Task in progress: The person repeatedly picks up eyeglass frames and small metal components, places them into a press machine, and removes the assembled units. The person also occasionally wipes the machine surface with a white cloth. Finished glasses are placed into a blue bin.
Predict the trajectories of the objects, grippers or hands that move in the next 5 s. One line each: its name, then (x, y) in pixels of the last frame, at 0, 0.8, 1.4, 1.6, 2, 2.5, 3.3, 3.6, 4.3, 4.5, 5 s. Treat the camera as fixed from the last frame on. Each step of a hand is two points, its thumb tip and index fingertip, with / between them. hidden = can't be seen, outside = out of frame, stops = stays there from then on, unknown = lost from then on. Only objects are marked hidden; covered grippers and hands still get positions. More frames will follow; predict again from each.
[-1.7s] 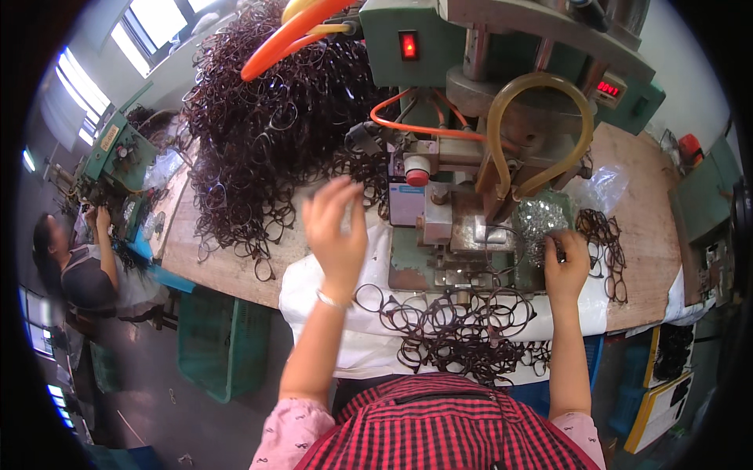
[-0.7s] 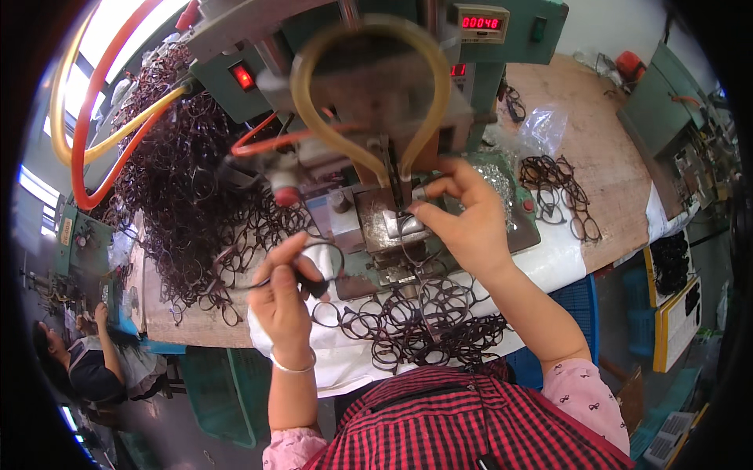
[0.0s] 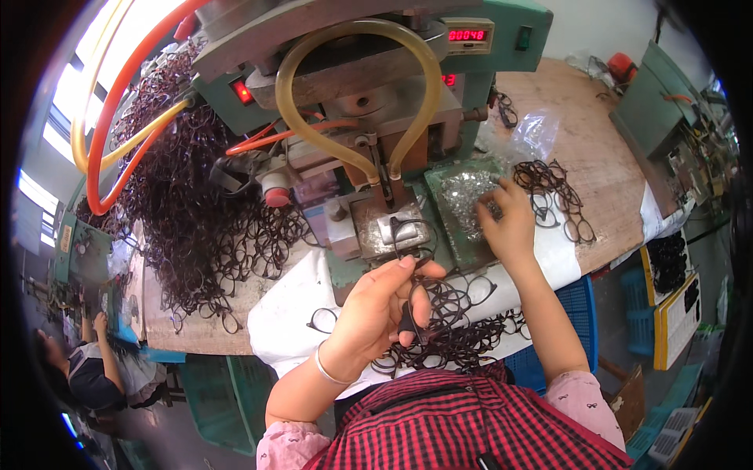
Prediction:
dark eyeglass frame: hidden hidden (259, 244) (235, 246) (229, 214) (417, 264) (438, 242) (438, 242) hidden hidden hidden
dark eyeglass frame: hidden hidden hidden hidden hidden hidden hidden hidden (346, 206) (263, 285) (239, 223)
left hand: (403, 254)/(439, 272) (224, 271)/(222, 261) (252, 243)/(256, 244) (248, 239)/(252, 228) (278, 216)/(275, 199) (409, 253)/(441, 271) (339, 428)/(336, 424) (256, 284)/(266, 278) (223, 183)/(237, 184) (153, 244)/(165, 233) (198, 216)/(206, 220)
right hand: (483, 207)/(489, 200) (488, 198)/(487, 192) (434, 208)/(430, 184) (404, 213)/(411, 165) (403, 227)/(408, 178) (487, 205)/(491, 200) (490, 200)/(489, 192) (474, 225)/(473, 213) (396, 219)/(406, 170) (431, 243)/(430, 200) (507, 235)/(509, 220)

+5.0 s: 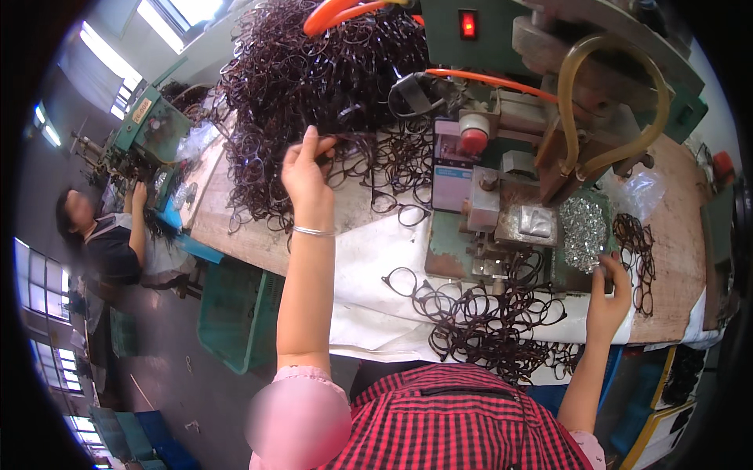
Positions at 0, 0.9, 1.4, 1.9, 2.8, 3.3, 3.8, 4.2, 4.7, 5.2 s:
dark eyeglass frame: (351, 153) (531, 258) (536, 251) (538, 253) (538, 253) hidden hidden hidden hidden hidden
dark eyeglass frame: hidden hidden hidden hidden (370, 195) (449, 118) (534, 254) (456, 156) (446, 123) (549, 256)
left hand: (312, 129)/(317, 137) (532, 295)/(523, 292) (535, 286)/(522, 290) (403, 246)/(407, 235) (352, 168)/(360, 168) (434, 114)/(423, 111) (507, 279)/(502, 278) (452, 169)/(439, 164) (451, 139)/(430, 140) (532, 293)/(527, 298)
right hand: (595, 272)/(602, 259) (578, 255)/(584, 251) (604, 228)/(604, 226) (594, 254)/(596, 249) (547, 209)/(561, 192) (533, 213)/(553, 182) (565, 241)/(572, 215) (527, 215)/(535, 211) (529, 216)/(535, 211) (586, 247)/(592, 241)

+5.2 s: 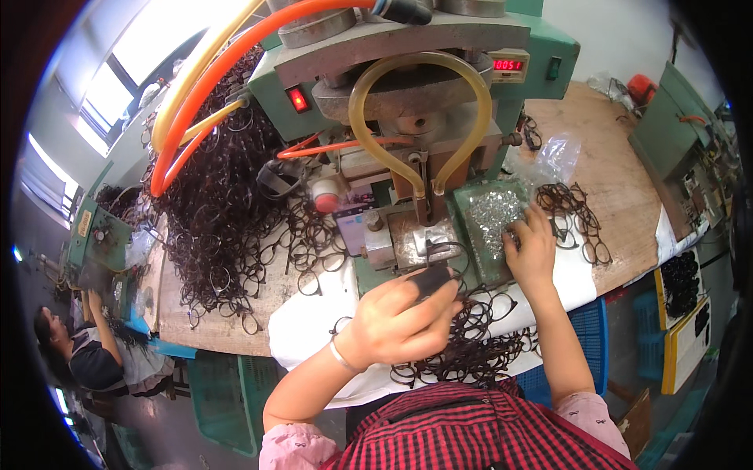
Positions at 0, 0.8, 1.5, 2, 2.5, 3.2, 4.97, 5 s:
dark eyeglass frame: hidden hidden (278, 259) (294, 204) (439, 282) (450, 266) hidden hidden
left hand: (451, 305)/(441, 313) (322, 298)/(323, 284) (273, 251)/(275, 252) (305, 222)/(291, 208) (436, 305)/(444, 302) (384, 317)/(397, 304) (435, 263)/(458, 304) (441, 258)/(463, 300)
right hand: (510, 235)/(513, 227) (521, 237)/(519, 229) (472, 234)/(466, 220) (426, 235)/(436, 196) (504, 243)/(506, 235) (518, 233)/(518, 226) (498, 237)/(503, 226) (499, 237)/(503, 228)

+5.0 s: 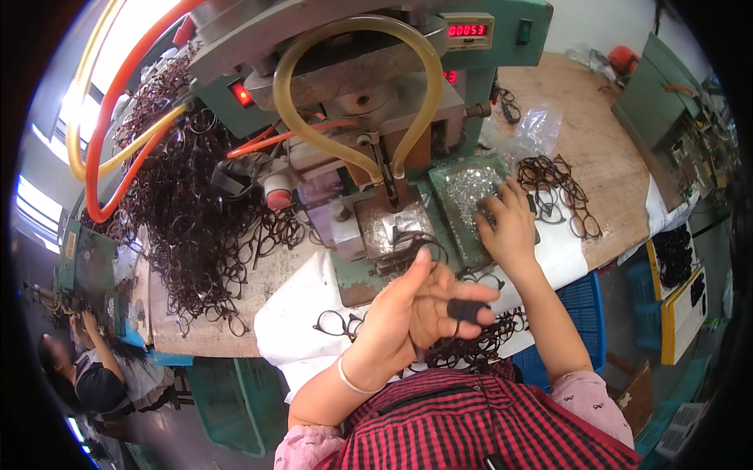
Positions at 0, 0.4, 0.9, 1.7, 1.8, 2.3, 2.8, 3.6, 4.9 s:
dark eyeglass frame: (428, 280) (426, 270) (419, 257) (419, 257) (419, 257) hidden hidden hidden hidden
dark eyeglass frame: hidden hidden hidden (264, 253) (248, 249) (291, 328) (294, 216) (419, 251) (421, 256)
left hand: (416, 245)/(444, 288) (419, 231)/(440, 273) (266, 267)/(264, 259) (264, 248)/(250, 248) (245, 243)/(241, 228) (264, 316)/(295, 289) (248, 207)/(242, 161) (436, 281)/(438, 273) (406, 397)/(425, 374)
right hand: (483, 217)/(487, 207) (491, 203)/(495, 200) (506, 216)/(506, 207) (425, 206)/(420, 196) (425, 206)/(421, 197) (405, 218)/(417, 175) (402, 229)/(414, 184) (503, 190)/(504, 186) (469, 233)/(469, 219)

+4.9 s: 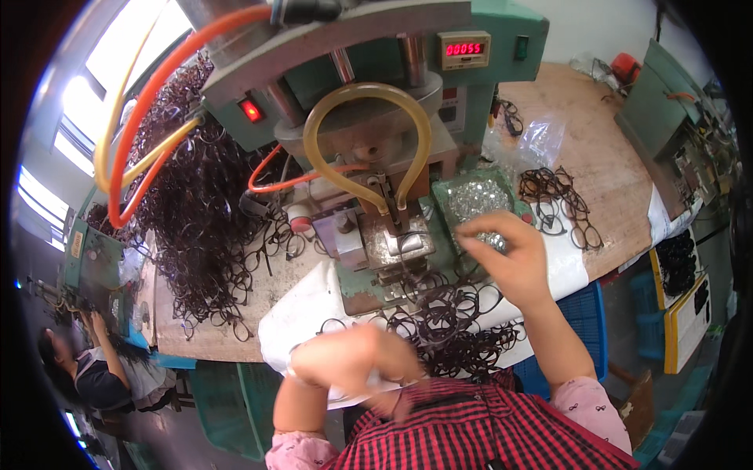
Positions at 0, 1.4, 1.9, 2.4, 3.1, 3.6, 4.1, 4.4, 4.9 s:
dark eyeglass frame: hidden (422, 278) (410, 265) (410, 265) hidden hidden hidden hidden hidden
dark eyeglass frame: hidden hidden hidden (250, 256) (245, 267) (385, 271) (411, 258) stops
left hand: (402, 402)/(421, 380) (415, 268)/(450, 280) (497, 414)/(508, 353) (251, 252)/(246, 255) (231, 278)/(225, 264) (379, 306)/(367, 311) (421, 295)/(421, 300) (401, 340)/(382, 324) (369, 351)/(375, 348)
right hand: (466, 244)/(466, 230) (499, 210)/(501, 208) (502, 205)/(498, 196) (460, 237)/(454, 224) (399, 233)/(410, 186) (475, 255)/(477, 221) (477, 228)/(480, 221) (485, 213)/(483, 201) (506, 224)/(505, 217)

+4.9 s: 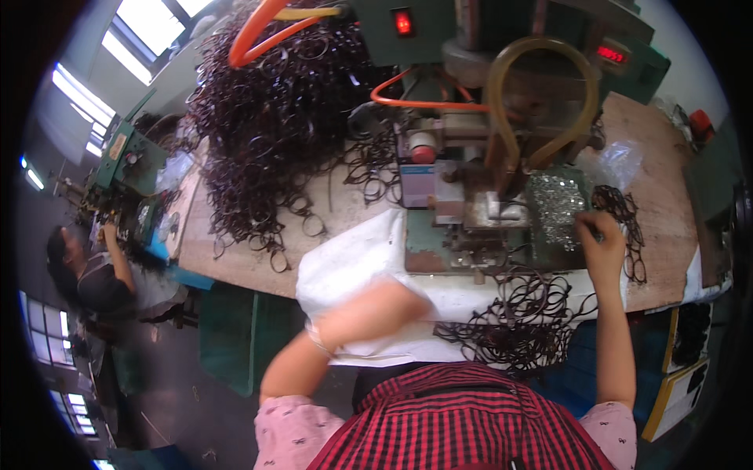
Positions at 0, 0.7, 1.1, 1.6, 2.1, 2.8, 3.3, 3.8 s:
dark eyeglass frame: hidden (316, 211) (505, 238) (507, 230) (510, 235) (510, 235) hidden hidden
dark eyeglass frame: hidden hidden hidden hidden (294, 206) (342, 200) (374, 128) (503, 233)
left hand: (416, 314)/(420, 313) (317, 212)/(324, 207) (492, 284)/(512, 284) (496, 265)/(519, 267) (302, 206)/(285, 193) (349, 197)/(356, 193) (393, 144)/(382, 137) (499, 272)/(501, 276)
right hand: (580, 228)/(580, 221) (500, 196)/(513, 156) (561, 225)/(569, 207) (539, 192)/(543, 189) (565, 199)/(567, 193) (517, 192)/(523, 169) (509, 207)/(520, 169) (565, 209)/(570, 204)

